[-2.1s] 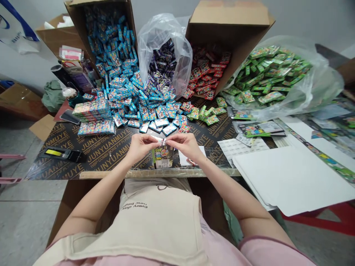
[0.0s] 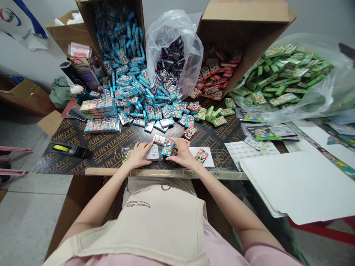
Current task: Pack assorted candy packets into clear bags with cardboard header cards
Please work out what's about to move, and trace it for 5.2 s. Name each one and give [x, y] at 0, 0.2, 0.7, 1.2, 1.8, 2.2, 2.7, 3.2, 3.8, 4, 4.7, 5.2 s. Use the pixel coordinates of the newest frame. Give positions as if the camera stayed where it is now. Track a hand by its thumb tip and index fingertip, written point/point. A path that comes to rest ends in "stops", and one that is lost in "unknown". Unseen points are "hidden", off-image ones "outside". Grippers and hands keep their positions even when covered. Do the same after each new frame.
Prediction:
clear bag with printed header card: [141, 153] [143, 151] [144, 152] [142, 150] [144, 154] [148, 154] [145, 158] [146, 155] [143, 150] [141, 152] [130, 155] [131, 154]
purple candy packet: hidden hidden hidden [173, 151] [173, 146] [169, 145] [161, 156] [170, 146] [162, 146] hidden hidden hidden
red candy packet: [160, 140] [160, 140] [160, 140] [160, 140] [160, 140] [160, 140] [160, 140] [160, 140] [160, 140] [160, 140] [156, 150] [159, 144]
left hand: [150, 162]/[153, 141] [151, 161]/[152, 136] [152, 162]/[148, 135] [150, 158]/[146, 134] [151, 162]/[152, 139] [158, 164]/[151, 136] [158, 166]/[156, 139] [154, 163]/[151, 137] [151, 161]/[143, 133] [148, 161]/[142, 134] [152, 144]/[150, 146] [152, 147]/[150, 145]
right hand: [166, 156]/[168, 139] [165, 159]/[165, 143] [164, 162]/[165, 139] [171, 155]/[178, 138] [173, 154]/[181, 129] [172, 159]/[180, 127] [162, 168]/[155, 142] [166, 158]/[163, 131] [163, 163]/[161, 138] [160, 153]/[158, 138] [162, 142]/[157, 146] [159, 153]/[162, 134]

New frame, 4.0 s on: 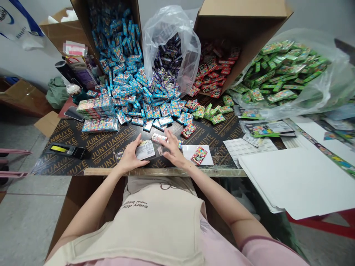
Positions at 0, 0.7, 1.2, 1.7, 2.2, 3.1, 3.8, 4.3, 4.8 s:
clear bag with printed header card: [140, 151] [129, 155] [129, 154] [136, 153] [133, 155] [145, 149] [151, 151] [151, 147] [140, 153]
red candy packet: [159, 139] [155, 149] [157, 143] [166, 140] [155, 154] [168, 148] [175, 148] hidden hidden
left hand: [147, 160]/[141, 133] [151, 144]/[148, 145] [151, 147]/[148, 144] [154, 156]/[152, 143] [155, 145]/[154, 149] [149, 159]/[146, 133] [153, 161]/[152, 133] [154, 156]/[149, 131] [149, 160]/[161, 146]
right hand: [159, 152]/[157, 137] [161, 141]/[156, 146] [158, 152]/[161, 133] [163, 149]/[171, 132] [158, 164]/[158, 146] [165, 161]/[167, 140] [173, 158]/[170, 137] [179, 136]/[177, 127] [200, 119]/[200, 102]

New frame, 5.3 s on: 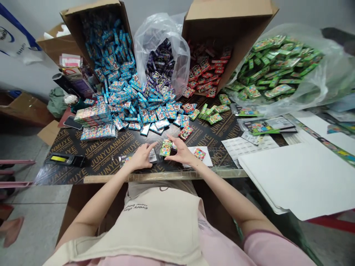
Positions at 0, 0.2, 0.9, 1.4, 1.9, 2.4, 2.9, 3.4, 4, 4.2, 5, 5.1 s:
clear bag with printed header card: [140, 158] [141, 156] [145, 147] [155, 156] [155, 156] [155, 157] [159, 158] [163, 178] [159, 161] [157, 156] [154, 158] [154, 159]
green candy packet: [166, 148] [162, 153] [149, 137] hidden hidden hidden hidden hidden hidden hidden hidden hidden
red candy packet: [199, 154] [199, 154] [199, 154] [199, 154] [199, 154] [199, 154] [199, 154] [197, 161] [193, 158] stops
left hand: [151, 164]/[157, 144] [150, 164]/[147, 136] [153, 152]/[138, 129] [147, 141]/[147, 141] [151, 141]/[148, 141] [153, 144]/[151, 147] [152, 148]/[161, 147] [156, 195]/[162, 197] [150, 166]/[158, 164] [149, 153]/[155, 151] [153, 146]/[149, 150] [154, 145]/[151, 148]
right hand: [165, 158]/[166, 135] [162, 164]/[161, 139] [158, 147]/[164, 130] [163, 134]/[165, 130] [161, 138]/[160, 138] [161, 144]/[159, 144] [196, 146]/[197, 146] [193, 149]/[195, 148] [197, 147]/[195, 147] [197, 140]/[198, 142] [151, 143]/[149, 133] [150, 144]/[150, 131]

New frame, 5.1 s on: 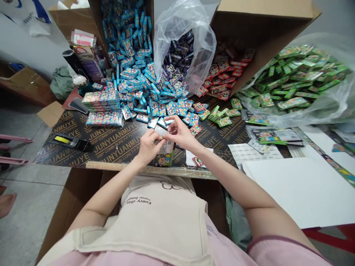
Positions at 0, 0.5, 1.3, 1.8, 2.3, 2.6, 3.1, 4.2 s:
clear bag with printed header card: [165, 152] [145, 148] [161, 142] [171, 151] [171, 153] [174, 154] [174, 154] [170, 154]
left hand: [166, 139]/[163, 141] [141, 145]/[143, 136] [157, 134]/[158, 127] [171, 140]/[171, 138] [174, 147]/[175, 146] [174, 147]/[174, 148] [171, 145]/[172, 147] [166, 144]/[168, 145]
right hand: [163, 137]/[164, 124] [214, 144]/[212, 143] [209, 149]/[207, 151] [185, 136]/[188, 125] [181, 144]/[183, 138] [182, 147]/[181, 143] [192, 128]/[194, 113] [172, 139]/[159, 120]

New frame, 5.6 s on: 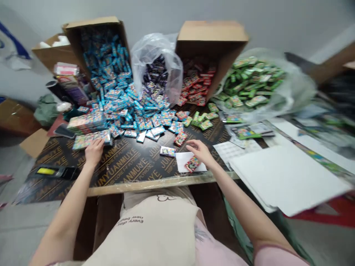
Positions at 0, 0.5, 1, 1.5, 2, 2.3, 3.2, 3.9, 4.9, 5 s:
clear bag with printed header card: hidden hidden [242, 134] [181, 149] [153, 168] [157, 165] [152, 164] [156, 159] [155, 166] [155, 167]
left hand: [104, 144]/[107, 141] [109, 147]/[92, 136] [116, 146]/[99, 139] [177, 173]/[169, 140] [154, 180]/[162, 157] [151, 179]/[158, 158] [149, 160]/[141, 171] [148, 152]/[150, 148] [152, 154]/[151, 155] [152, 156]/[152, 158]
right hand: [188, 146]/[187, 143] [217, 134]/[230, 128] [229, 136]/[233, 135] [199, 141]/[194, 151] [175, 147]/[166, 147] [156, 167]/[160, 161] [153, 152]/[151, 150] [156, 147]/[159, 143] [160, 153]/[158, 152] [161, 153]/[159, 152]

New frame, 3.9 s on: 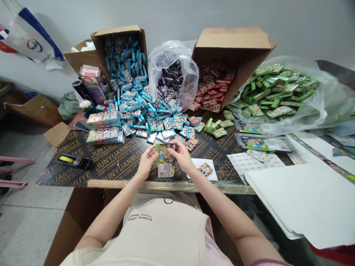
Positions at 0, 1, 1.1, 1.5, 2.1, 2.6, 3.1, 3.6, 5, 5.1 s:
clear bag with printed header card: [165, 160] [164, 166] [164, 167] [167, 166] [137, 159] [135, 162] [139, 163] [141, 164] [142, 164] [144, 164]
blue candy packet: hidden hidden hidden [186, 132] [186, 132] [162, 154] [169, 155] [164, 164] hidden hidden
left hand: [157, 152]/[159, 149] [162, 154]/[161, 155] [162, 156]/[162, 158] [170, 160]/[172, 152] [122, 155]/[116, 148] [162, 151]/[163, 153] [150, 176]/[155, 154] [151, 172]/[157, 155] [155, 168]/[160, 157] [157, 168]/[162, 155]
right hand: [166, 148]/[168, 144] [170, 154]/[168, 153] [171, 154]/[169, 154] [175, 162]/[169, 161] [188, 140]/[186, 126] [164, 167]/[165, 138] [168, 163]/[169, 146] [165, 175]/[162, 155] [183, 154]/[186, 140] [180, 160]/[180, 145]

